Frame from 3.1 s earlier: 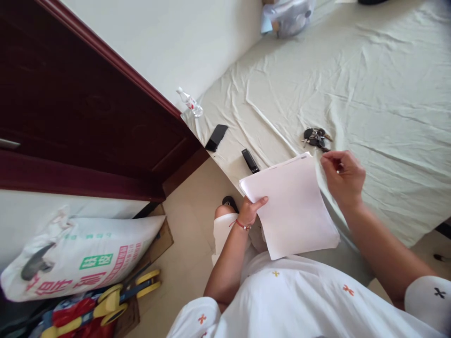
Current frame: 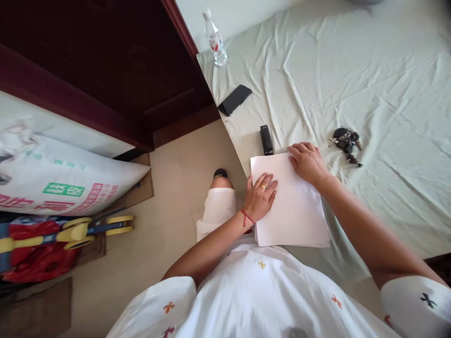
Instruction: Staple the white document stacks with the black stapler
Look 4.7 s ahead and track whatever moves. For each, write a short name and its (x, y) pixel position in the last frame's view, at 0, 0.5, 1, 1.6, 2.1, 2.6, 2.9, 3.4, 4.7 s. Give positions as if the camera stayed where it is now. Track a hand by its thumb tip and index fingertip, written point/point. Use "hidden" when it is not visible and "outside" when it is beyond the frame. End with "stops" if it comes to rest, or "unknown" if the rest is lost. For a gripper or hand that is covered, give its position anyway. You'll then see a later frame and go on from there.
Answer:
left hand: (275, 191)/(279, 183) (278, 191)/(281, 181) (277, 188)/(277, 176) (270, 180)/(254, 163) (270, 177)/(275, 186) (271, 178)/(273, 185) (270, 178)/(272, 183) (268, 177)/(272, 185) (272, 179)/(265, 192)
right hand: (291, 157)/(285, 150) (288, 158)/(284, 158) (283, 159)/(280, 156) (281, 157)/(280, 162) (277, 157)/(267, 150) (270, 153)/(267, 157) (269, 158)/(267, 161) (273, 155)/(267, 157) (276, 154)/(275, 159)

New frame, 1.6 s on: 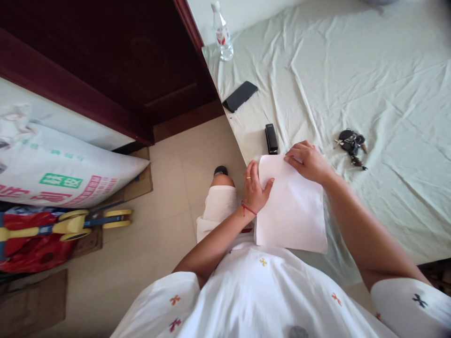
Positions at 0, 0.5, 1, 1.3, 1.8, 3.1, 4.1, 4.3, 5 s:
left hand: (274, 179)/(257, 161) (275, 176)/(278, 185) (276, 178)/(277, 184) (275, 177)/(276, 183) (273, 176)/(275, 185) (277, 178)/(268, 191) (277, 179)/(271, 193) stops
right hand: (286, 157)/(284, 161) (283, 156)/(272, 148) (276, 152)/(272, 156) (275, 157)/(272, 160) (279, 154)/(272, 156) (282, 154)/(281, 158) (282, 155)/(271, 157) (281, 157)/(272, 159) (282, 159)/(275, 159)

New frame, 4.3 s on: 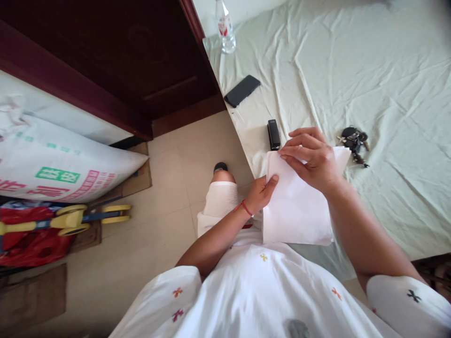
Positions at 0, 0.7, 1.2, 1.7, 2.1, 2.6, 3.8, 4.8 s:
white document stack: (299, 198) (300, 200) (298, 201) (297, 202) (297, 201) (298, 201) (287, 179) (309, 194)
left hand: (279, 176)/(270, 190) (279, 175)/(272, 191) (282, 178)/(270, 191) (282, 181)/(269, 192) (282, 182)/(269, 192) (283, 182)/(270, 193) (257, 166)/(261, 178) (266, 155)/(263, 147)
right hand: (285, 154)/(275, 155) (285, 155)/(278, 155) (281, 163)/(269, 161) (282, 161)/(271, 164) (287, 163)/(274, 165) (283, 160)/(278, 162) (311, 166)/(324, 142) (326, 182)/(328, 189)

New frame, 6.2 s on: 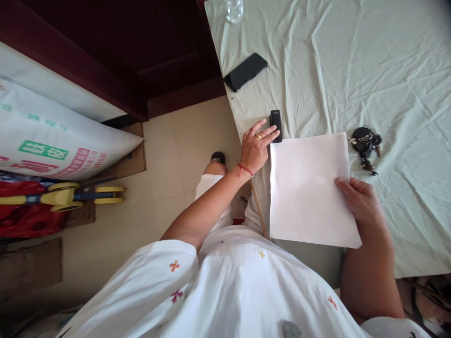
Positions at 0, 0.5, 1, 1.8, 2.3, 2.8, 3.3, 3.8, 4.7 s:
white document stack: (311, 191) (314, 196) (300, 183) (293, 185) (290, 185) (291, 183) (295, 182) (297, 181) (298, 180)
left hand: (263, 139)/(279, 135) (267, 148)/(280, 132) (255, 162)/(260, 175) (260, 161)/(254, 174) (259, 162)/(253, 175) (256, 161)/(251, 173) (260, 159)/(255, 171) (263, 163)/(259, 170) (266, 164)/(262, 168)
right hand: (331, 180)/(330, 184) (338, 189)/(337, 193) (327, 181)/(320, 181) (325, 178)/(320, 178) (322, 177)/(321, 178) (322, 177)/(321, 177) (327, 176)/(331, 178) (330, 176)/(333, 178) (332, 175)/(335, 177)

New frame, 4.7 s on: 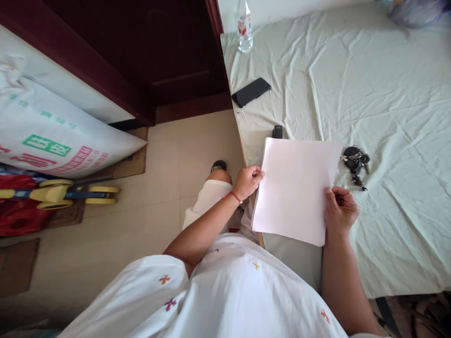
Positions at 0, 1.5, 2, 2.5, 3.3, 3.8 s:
right hand: (327, 188)/(329, 190) (291, 220)/(281, 203) (314, 194)/(317, 182) (314, 199)/(317, 185) (301, 211)/(314, 188) (317, 200)/(322, 203)

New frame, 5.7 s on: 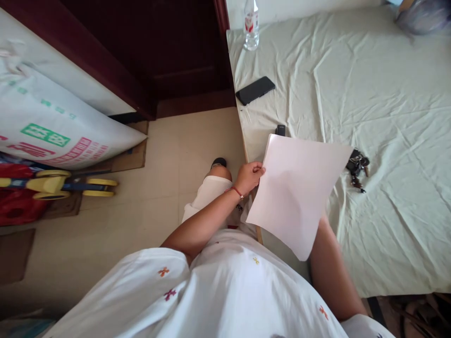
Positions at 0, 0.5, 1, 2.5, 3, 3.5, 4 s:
white document stack: (290, 188) (296, 188) (302, 188) (278, 185) (283, 187) (271, 184) (270, 183)
blank white paper sheet: (297, 192) (236, 182) (278, 188) hidden hidden (309, 191) (305, 191)

